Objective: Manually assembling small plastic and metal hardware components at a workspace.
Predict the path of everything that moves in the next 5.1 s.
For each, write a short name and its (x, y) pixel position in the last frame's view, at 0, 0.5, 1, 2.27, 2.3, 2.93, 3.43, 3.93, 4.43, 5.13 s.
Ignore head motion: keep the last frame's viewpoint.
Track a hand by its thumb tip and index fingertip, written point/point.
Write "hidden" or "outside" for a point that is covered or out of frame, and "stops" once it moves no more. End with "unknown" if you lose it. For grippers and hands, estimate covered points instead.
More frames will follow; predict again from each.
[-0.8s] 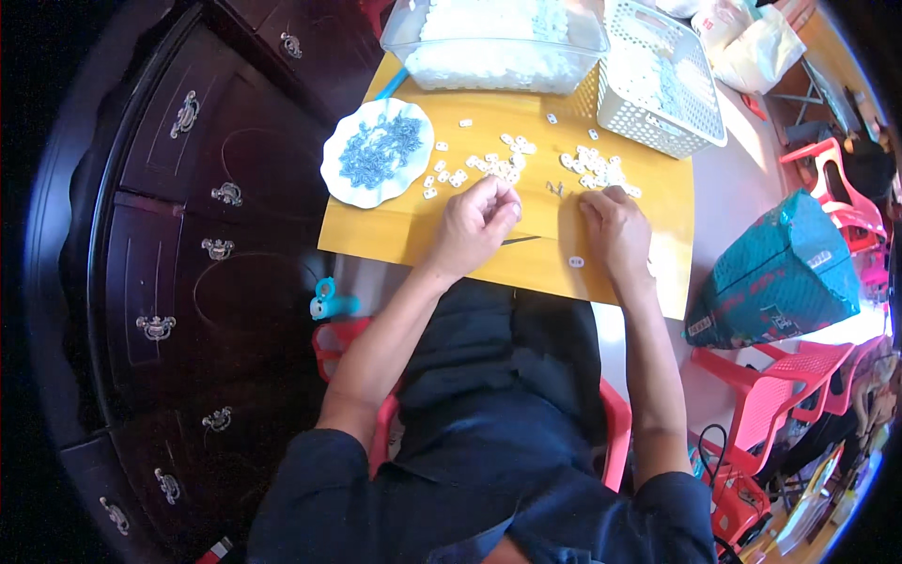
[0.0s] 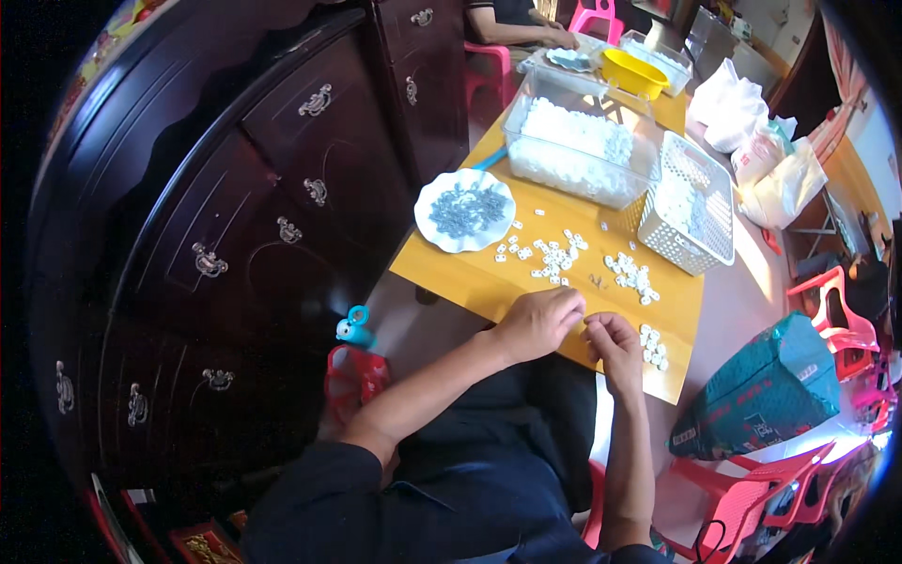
left hand: (577, 314)/(573, 309) (585, 346)/(582, 340) (584, 313)/(587, 311) (594, 337)/(598, 333) (594, 337)/(598, 333) (601, 329)/(601, 327) (604, 335)/(602, 332) (601, 334)/(602, 331) (602, 337)/(602, 335) (593, 337)/(598, 326)
right hand: (592, 324)/(588, 322) (589, 340)/(581, 344) (592, 340)/(586, 346) (614, 341)/(604, 342) (617, 341)/(607, 342) (626, 342)/(617, 340) (615, 343)/(609, 343) (612, 343)/(610, 344) (611, 343)/(609, 345) (630, 343)/(630, 342)

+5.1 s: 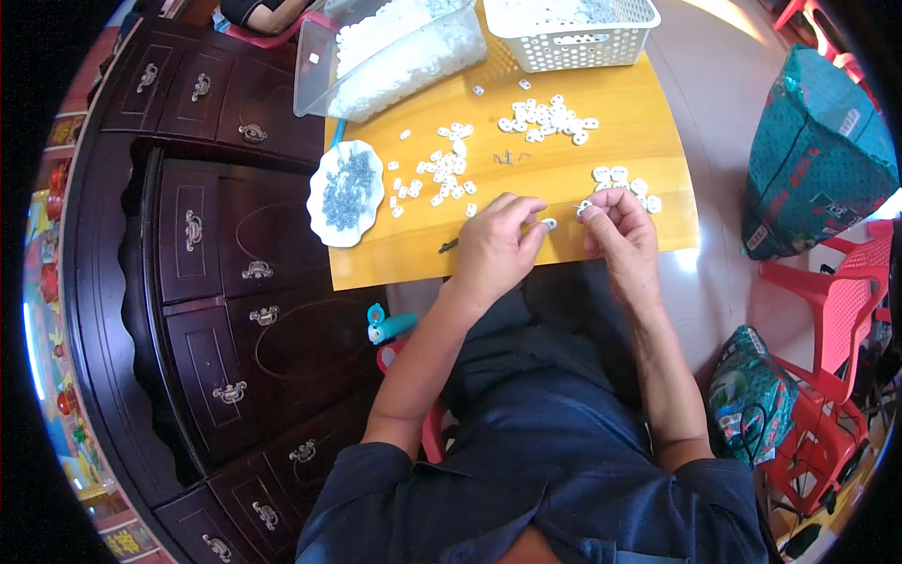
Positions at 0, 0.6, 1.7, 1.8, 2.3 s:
white plastic housing piece: (584, 207) (587, 206) (560, 223) (560, 223) (554, 228)
right hand: (588, 208)/(590, 205) (590, 207)/(592, 203) (564, 225)/(561, 218) (564, 225)/(561, 218) (557, 231)/(554, 222)

